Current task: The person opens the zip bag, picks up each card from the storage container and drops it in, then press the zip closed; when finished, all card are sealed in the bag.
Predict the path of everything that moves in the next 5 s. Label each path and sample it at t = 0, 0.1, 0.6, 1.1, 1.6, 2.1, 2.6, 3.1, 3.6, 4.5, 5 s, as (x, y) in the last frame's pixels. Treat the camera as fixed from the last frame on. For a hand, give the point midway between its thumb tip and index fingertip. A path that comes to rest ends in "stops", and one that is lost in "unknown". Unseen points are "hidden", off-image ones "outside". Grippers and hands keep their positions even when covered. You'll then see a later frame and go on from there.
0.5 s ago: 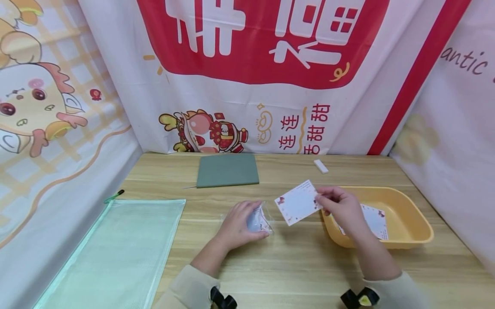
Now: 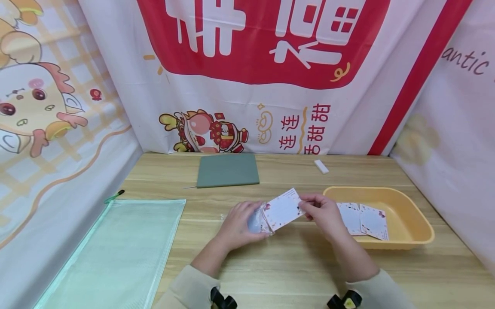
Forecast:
white card with red decorations: (282, 209) (282, 210) (274, 213) (276, 213) (267, 217) (262, 220) hidden hidden hidden hidden hidden
white card with red decorations: (374, 221) (374, 221) (374, 221) (374, 221) (374, 221) (374, 221) (374, 221) (374, 221) (374, 221) (371, 220) (365, 208)
right hand: (296, 200) (295, 200) (284, 208) (286, 208) (275, 213) (263, 219) (279, 209) (338, 195) (365, 209) (370, 210) (372, 198)

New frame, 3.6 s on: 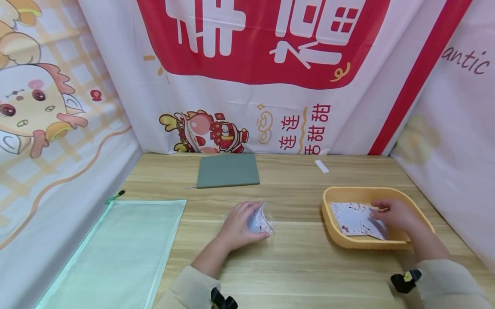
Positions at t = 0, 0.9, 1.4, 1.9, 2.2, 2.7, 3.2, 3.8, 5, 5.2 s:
white card with red decorations: (374, 223) (372, 220) (366, 208) (354, 188) (330, 193) (299, 206) (284, 209) (281, 210) (264, 219) (262, 220)
right hand: (365, 209) (370, 210) (373, 198) (365, 184) (342, 188) (312, 199) (298, 203) (292, 205) (269, 216) (265, 218)

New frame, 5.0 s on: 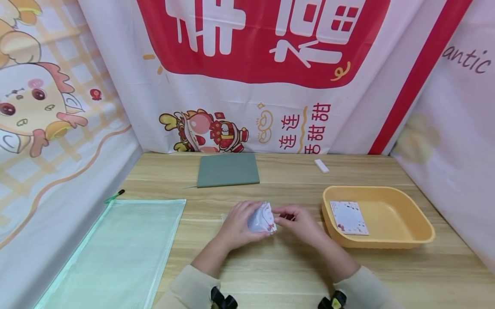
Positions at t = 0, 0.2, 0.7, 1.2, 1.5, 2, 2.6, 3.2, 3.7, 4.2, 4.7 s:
white card with red decorations: (350, 218) (350, 218) (350, 218) (350, 218) (350, 218) (350, 218) (350, 219) (350, 221) (350, 217) (347, 210) (352, 195)
right hand: (269, 216) (265, 218) (266, 216) (312, 193) (336, 188) (340, 203) (336, 210) (338, 212) (343, 204) (348, 196) (358, 181)

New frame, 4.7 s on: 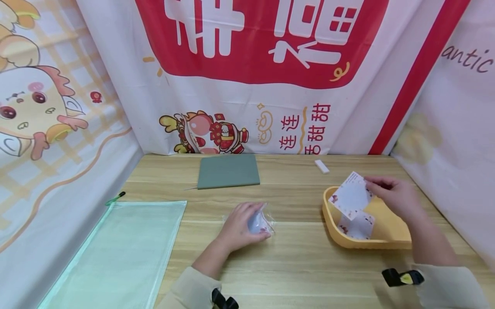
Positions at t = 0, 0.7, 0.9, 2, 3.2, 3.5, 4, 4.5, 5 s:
white card with red decorations: (351, 196) (305, 200) (295, 208) (278, 211) (264, 219) (260, 221) hidden hidden hidden
right hand: (358, 181) (319, 190) (307, 196) (289, 204) (270, 217) (264, 219) (281, 209) (335, 198) (355, 213)

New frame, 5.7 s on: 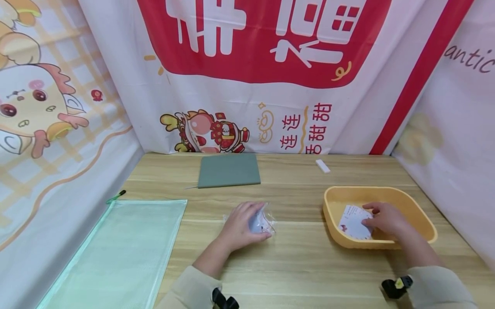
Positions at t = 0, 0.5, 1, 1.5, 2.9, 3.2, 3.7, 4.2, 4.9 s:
white card with red decorations: (356, 222) (355, 217) (355, 201) (334, 189) (276, 213) (278, 214) (268, 218) (262, 221) hidden
right hand: (357, 214) (357, 205) (362, 189) (347, 183) (286, 206) (287, 205) (276, 213) (264, 218) (317, 194)

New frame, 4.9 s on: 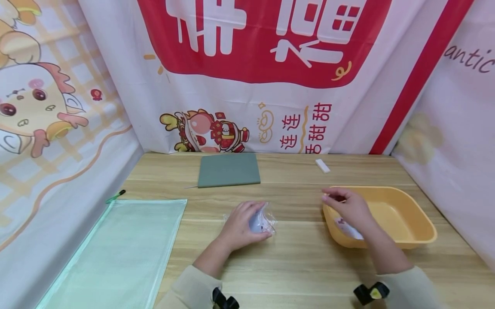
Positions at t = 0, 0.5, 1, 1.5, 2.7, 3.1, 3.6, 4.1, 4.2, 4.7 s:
white card with red decorations: (350, 228) (350, 228) (350, 228) (357, 226) (354, 212) (351, 204) (349, 194) (304, 206) (298, 209) (292, 215)
right hand: (317, 194) (352, 205) (356, 220) (358, 221) (358, 201) (358, 190) (360, 179) (316, 190) (309, 193) (301, 200)

